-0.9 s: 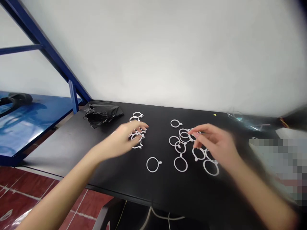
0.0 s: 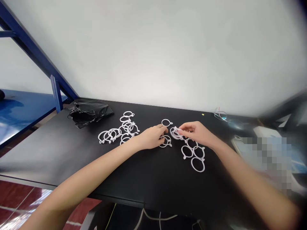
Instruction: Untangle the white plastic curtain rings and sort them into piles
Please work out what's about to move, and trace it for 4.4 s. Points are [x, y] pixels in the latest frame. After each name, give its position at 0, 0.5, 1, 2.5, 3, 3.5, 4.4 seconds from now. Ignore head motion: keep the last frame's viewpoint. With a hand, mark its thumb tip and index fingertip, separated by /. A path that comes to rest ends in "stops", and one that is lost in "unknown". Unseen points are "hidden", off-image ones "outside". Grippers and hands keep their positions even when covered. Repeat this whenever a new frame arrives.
bunch of white curtain rings: [165, 141] [158, 133] [156, 132] [155, 133] [159, 137] [164, 140] [171, 147]
white plastic curtain ring: [166, 123] [166, 123] [166, 123] [169, 140] [166, 138] hidden hidden
left hand: [163, 138]/[168, 136] [161, 137]/[162, 130] [157, 124]/[159, 122] [156, 125]/[159, 124] [159, 127]/[165, 125] [175, 157]/[177, 153] [170, 159]/[173, 134]
right hand: [178, 131]/[178, 135] [174, 132]/[173, 126] [172, 125]/[172, 125] [168, 134]/[169, 137] [173, 133]/[166, 128] [165, 144]/[163, 151] [170, 152]/[171, 141]

